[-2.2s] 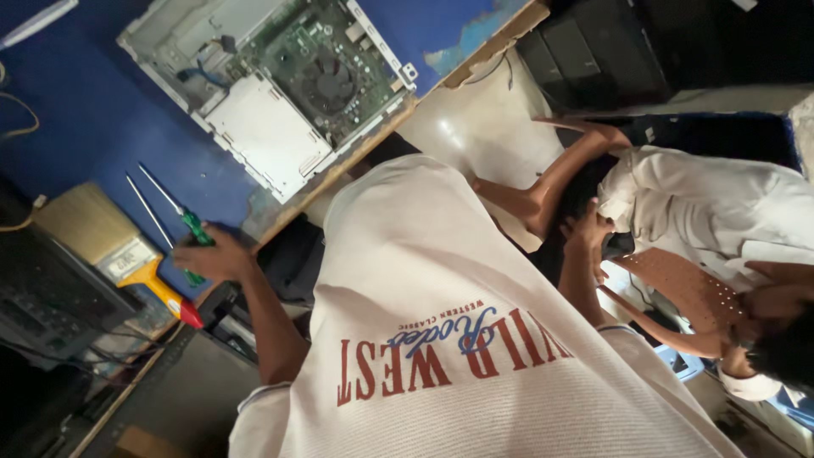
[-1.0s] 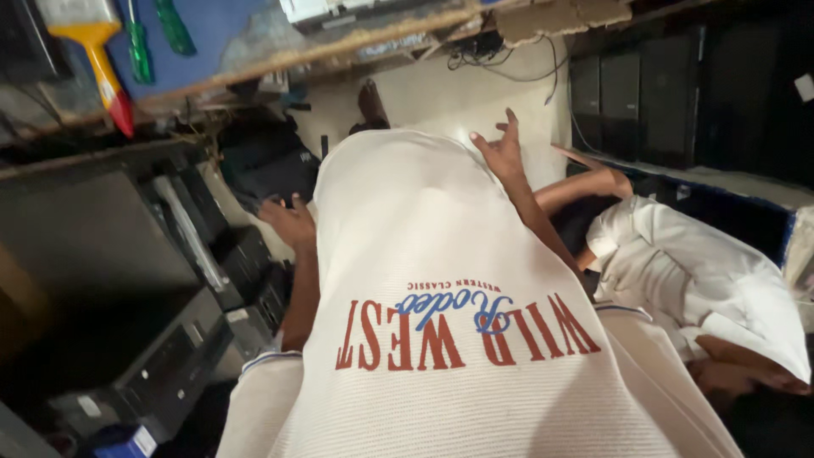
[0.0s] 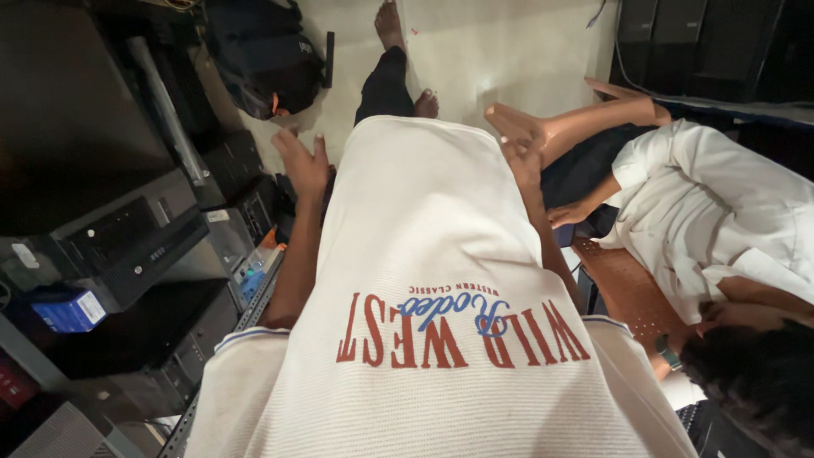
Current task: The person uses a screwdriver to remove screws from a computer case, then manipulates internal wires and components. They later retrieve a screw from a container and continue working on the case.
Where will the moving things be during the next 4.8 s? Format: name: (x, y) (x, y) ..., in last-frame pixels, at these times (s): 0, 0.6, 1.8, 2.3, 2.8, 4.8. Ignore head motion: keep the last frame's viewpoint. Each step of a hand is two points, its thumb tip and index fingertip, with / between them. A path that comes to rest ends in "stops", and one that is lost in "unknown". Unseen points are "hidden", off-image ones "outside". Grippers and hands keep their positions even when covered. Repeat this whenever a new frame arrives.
left hand: (320, 131)/(290, 122) (338, 135)/(314, 122) outside outside outside outside
right hand: (501, 132)/(537, 116) (582, 127)/(619, 144) outside outside outside unknown

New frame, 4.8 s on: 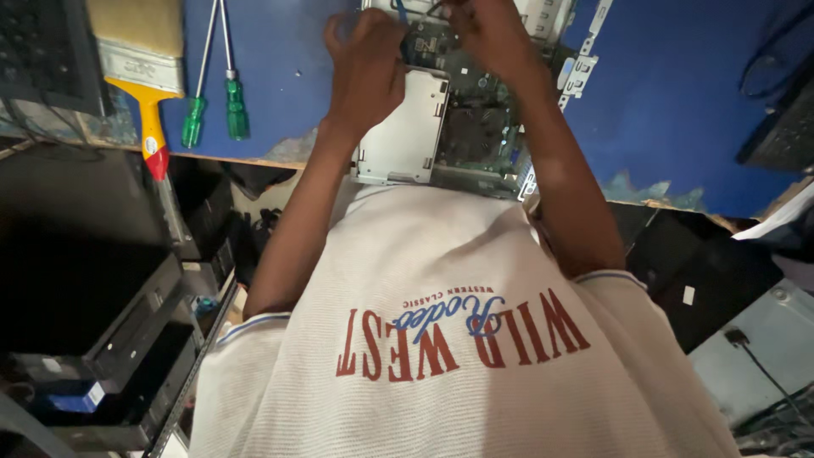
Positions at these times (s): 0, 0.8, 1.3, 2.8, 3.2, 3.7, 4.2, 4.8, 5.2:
multicolored power wires with black connector: hidden (451, 32) (436, 12) outside stops
left hand: (396, 64)/(406, 29) (398, 16)/outside outside outside outside outside outside stops

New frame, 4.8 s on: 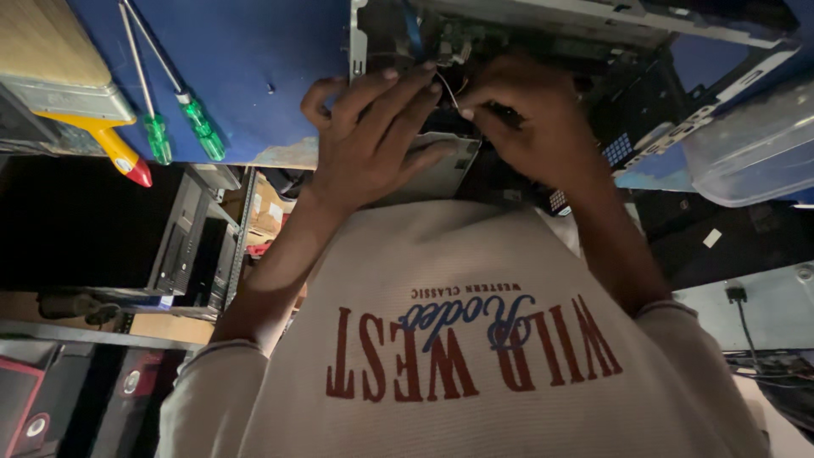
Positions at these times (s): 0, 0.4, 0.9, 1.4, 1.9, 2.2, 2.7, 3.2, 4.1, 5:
multicolored power wires with black connector: (454, 98) (454, 98) (453, 97) (478, 76) (474, 82) (475, 79) (461, 92) (452, 92) (450, 94) (446, 91)
blue SATA cable: (413, 31) (413, 31) (413, 31) (413, 31) (413, 31) (413, 31) (413, 31) (413, 31) (413, 31) (429, 16)
left hand: (451, 148)/(429, 90) (452, 149)/(427, 90) (451, 148)/(429, 86) (456, 120)/(453, 95) (457, 101)/(449, 91) (471, 105)/(449, 88) (405, 112)/(420, 96) (403, 111)/(400, 77) (440, 160)/(422, 92) (423, 139)/(390, 86)
right hand: (465, 110)/(463, 103) (465, 105)/(462, 96) (469, 102)/(466, 99) (500, 101)/(499, 89) (493, 98)/(498, 64) (479, 95)/(483, 79) (480, 98)/(484, 90) (464, 104)/(464, 98) (477, 103)/(472, 90) (421, 13)/(429, 17)

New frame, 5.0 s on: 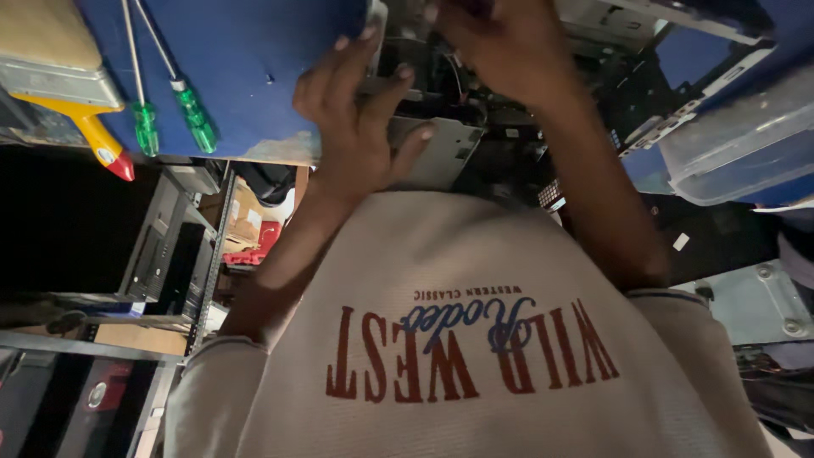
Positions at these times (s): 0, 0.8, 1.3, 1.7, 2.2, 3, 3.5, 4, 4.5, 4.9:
blue SATA cable: (432, 15) (469, 37) (460, 46) (444, 46) (438, 41) (446, 21) (447, 26) (436, 46) (442, 43) (448, 35)
left hand: (433, 126)/(405, 73) (414, 106)/(409, 77) (410, 103)/(407, 83) (400, 101)/(409, 82) (396, 100)/(408, 80) (397, 100)/(406, 82) (398, 105)/(407, 86) stops
right hand: (435, 6)/(441, 10) (499, 61)/(498, 36) (471, 63)/(475, 47) (460, 67)/(466, 54) (453, 73)/(448, 17) (473, 46)/(473, 41) (510, 37)/(495, 26) (484, 60)/(480, 37) (471, 39)/(481, 34) (472, 50)/(488, 44)

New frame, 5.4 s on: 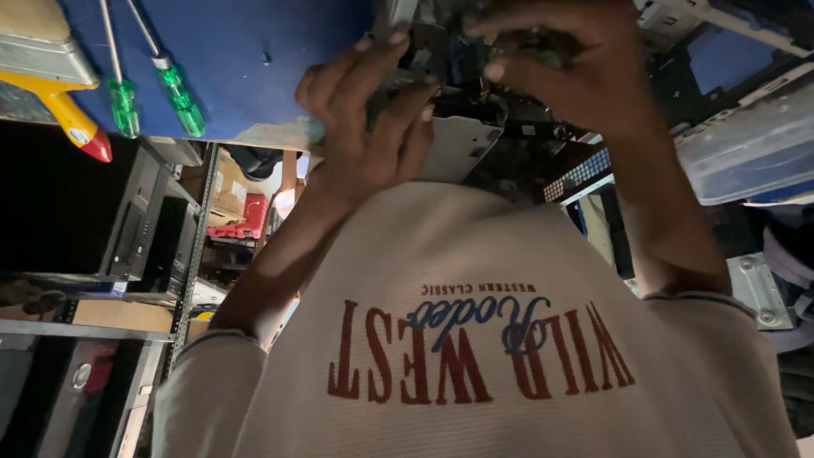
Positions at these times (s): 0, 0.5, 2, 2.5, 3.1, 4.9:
blue SATA cable: (458, 46) (441, 61) hidden hidden hidden hidden
clear plastic container of screws: (755, 148) (755, 148) (755, 148) (755, 148) (755, 148) (685, 205)
left hand: (419, 101)/(430, 82) (418, 98)/(427, 77) (417, 95)/(416, 71) (415, 95)/(422, 70) (423, 99)/(419, 75) (363, 182)/(348, 166)
right hand: (499, 59)/(493, 35) (469, 58)/(460, 52) (462, 78)/(468, 72) (475, 83)/(469, 88) (472, 102)/(468, 96) (654, 239)/(653, 212)

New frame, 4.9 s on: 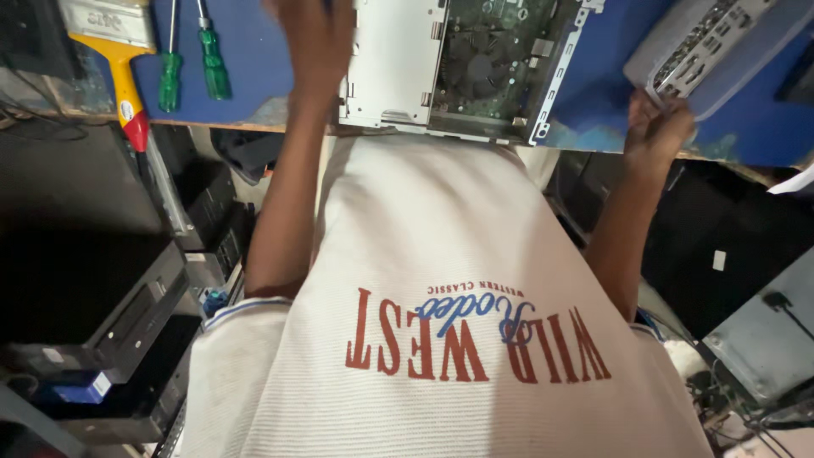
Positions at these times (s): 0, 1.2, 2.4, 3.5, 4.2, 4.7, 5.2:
clear plastic container of screws: (706, 45) (493, 173) (503, 176) (522, 168) (519, 183) (522, 178) (512, 162)
metal I/O shield plate: (706, 48) (484, 136) (488, 142) (470, 228) (465, 255) (475, 248) hidden
metal I/O shield plate: hidden hidden hidden (495, 145) (488, 145) (485, 140) (472, 238)
left hand: outside (364, 184)/(415, 81) (362, 189)/(409, 85) (385, 216)/(416, 73) (388, 233)/(418, 82) (391, 227)/(407, 88) (372, 231)/(383, 83)
right hand: (692, 82)/(675, 72) (598, 201)/(605, 125) (597, 198)/(619, 134) (521, 210)/(527, 205) (525, 194)/(524, 162) (528, 172)/(532, 155) (506, 245)/(501, 234)

